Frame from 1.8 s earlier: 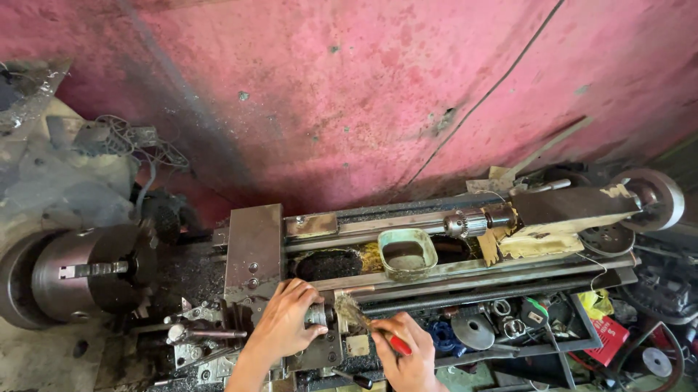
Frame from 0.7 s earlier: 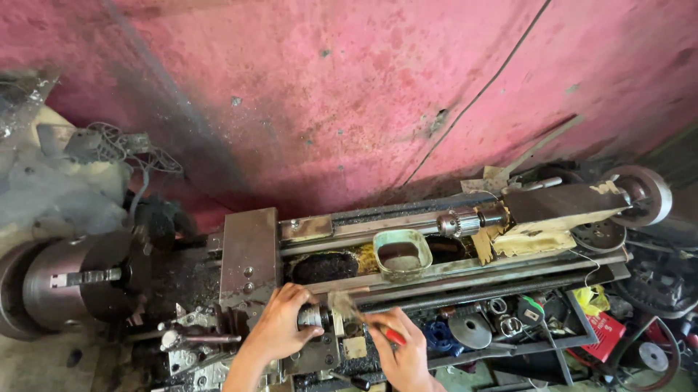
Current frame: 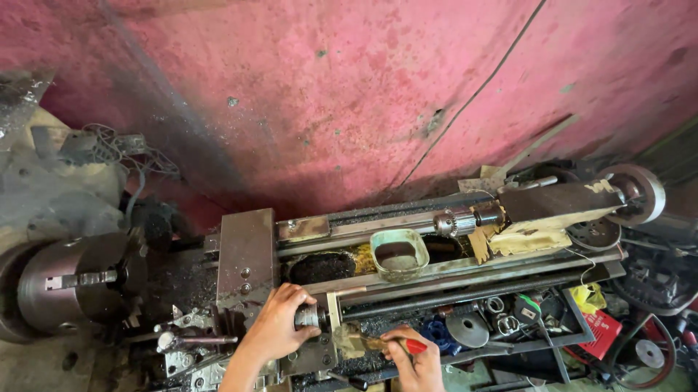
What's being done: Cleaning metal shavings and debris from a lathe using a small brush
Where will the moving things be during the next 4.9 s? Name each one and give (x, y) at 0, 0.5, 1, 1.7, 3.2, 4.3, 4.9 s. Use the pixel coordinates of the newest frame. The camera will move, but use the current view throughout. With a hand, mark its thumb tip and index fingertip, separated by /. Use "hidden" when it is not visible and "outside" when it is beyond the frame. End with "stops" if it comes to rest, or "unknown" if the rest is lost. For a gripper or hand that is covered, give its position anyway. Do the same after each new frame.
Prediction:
small red-handled brush: (378, 343) (372, 323) (373, 312) (346, 326) (351, 336) (354, 331) (357, 340)
right hand: (391, 341)/(383, 339) (378, 327)/(373, 321) (379, 314)/(375, 308) (349, 334)/(344, 322) (356, 340)/(355, 338) (361, 326)/(359, 323) (363, 339)/(361, 336)

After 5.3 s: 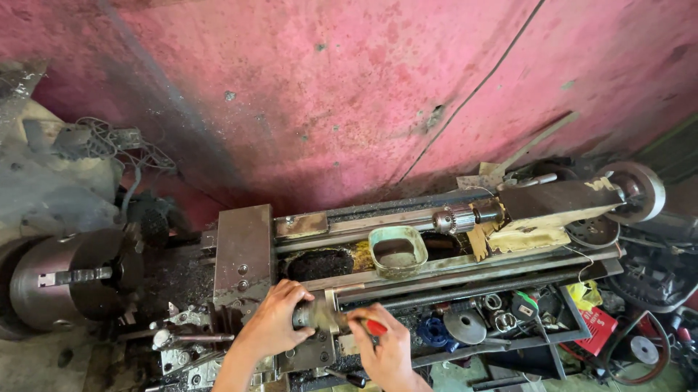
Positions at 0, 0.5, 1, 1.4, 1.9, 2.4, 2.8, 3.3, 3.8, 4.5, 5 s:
small red-handled brush: (348, 320) (355, 342) (350, 314) (353, 347) (350, 330) (353, 347) (355, 329) (353, 330) (362, 312) (361, 334) (356, 332)
right hand: (354, 323)/(351, 317) (359, 341)/(357, 337) (359, 323)/(355, 313) (352, 351)/(352, 346) (354, 335)/(352, 326) (352, 350)/(355, 344) (361, 337)/(358, 325) (354, 335)/(350, 323) (367, 317)/(364, 307) (364, 330)/(365, 329) (358, 337)/(359, 331)

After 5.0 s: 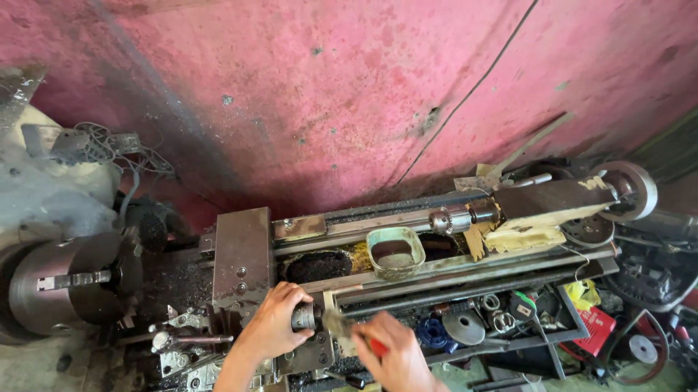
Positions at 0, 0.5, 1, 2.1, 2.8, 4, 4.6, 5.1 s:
small red-handled brush: (354, 332) (352, 305) (374, 301) (377, 304) (352, 340) (358, 311) (352, 306) (346, 345)
right hand: (356, 337)/(357, 331) (352, 311)/(354, 299) (372, 303)/(374, 295) (378, 307)/(378, 298) (348, 347)/(350, 338) (357, 313)/(360, 303) (350, 308)/(354, 300) (340, 347)/(346, 348)

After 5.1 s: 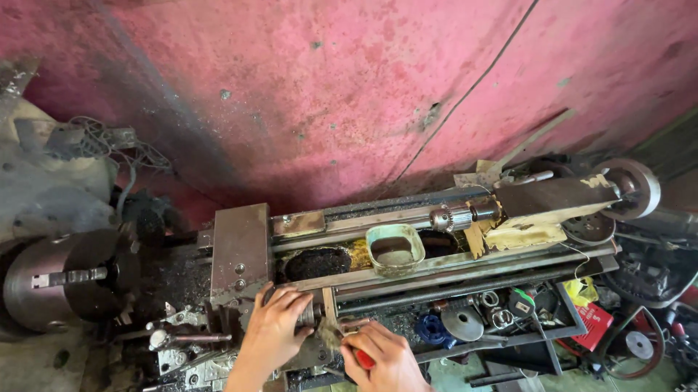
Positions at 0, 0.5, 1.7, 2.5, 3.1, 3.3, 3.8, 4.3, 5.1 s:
small red-handled brush: (345, 344) (341, 295) (339, 317) (349, 289) (345, 285) (341, 281) (357, 323) (379, 325) (380, 329)
right hand: (339, 346)/(345, 347) (345, 292)/(345, 290) (343, 317)/(342, 310) (346, 295)/(352, 285) (344, 286)/(346, 279) (336, 287)/(342, 281) (357, 318)/(362, 316) (382, 321)/(381, 317) (380, 332)/(382, 323)

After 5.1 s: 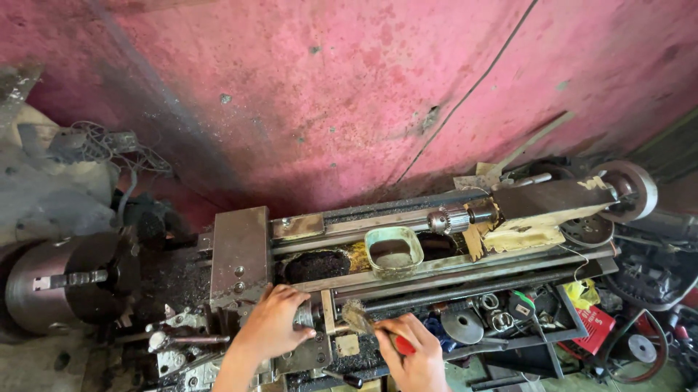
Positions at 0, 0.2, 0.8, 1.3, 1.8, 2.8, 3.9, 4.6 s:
small red-handled brush: (377, 330) (378, 328) (375, 321) (376, 318) (374, 313) (366, 307) (358, 351) (368, 345)
right hand: (378, 333)/(379, 325) (379, 330)/(381, 323) (379, 323)/(378, 317) (380, 319)/(376, 314) (378, 313)/(376, 308) (377, 305)/(371, 302) (354, 364)/(357, 351) (370, 354)/(369, 344)

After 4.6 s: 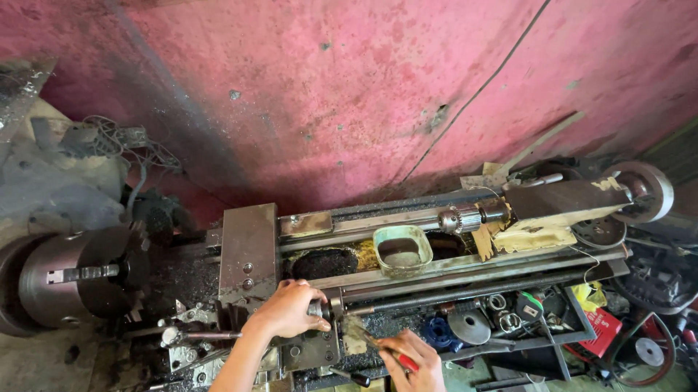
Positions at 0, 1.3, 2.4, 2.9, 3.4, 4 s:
small red-handled brush: (380, 344) (378, 337) (388, 318) (380, 317) (379, 320) (386, 313)
right hand: (382, 353)/(380, 344) (382, 345)/(381, 338) (405, 321)/(391, 314) (398, 317)/(383, 316) (393, 318)/(381, 318) (405, 311)/(390, 310)

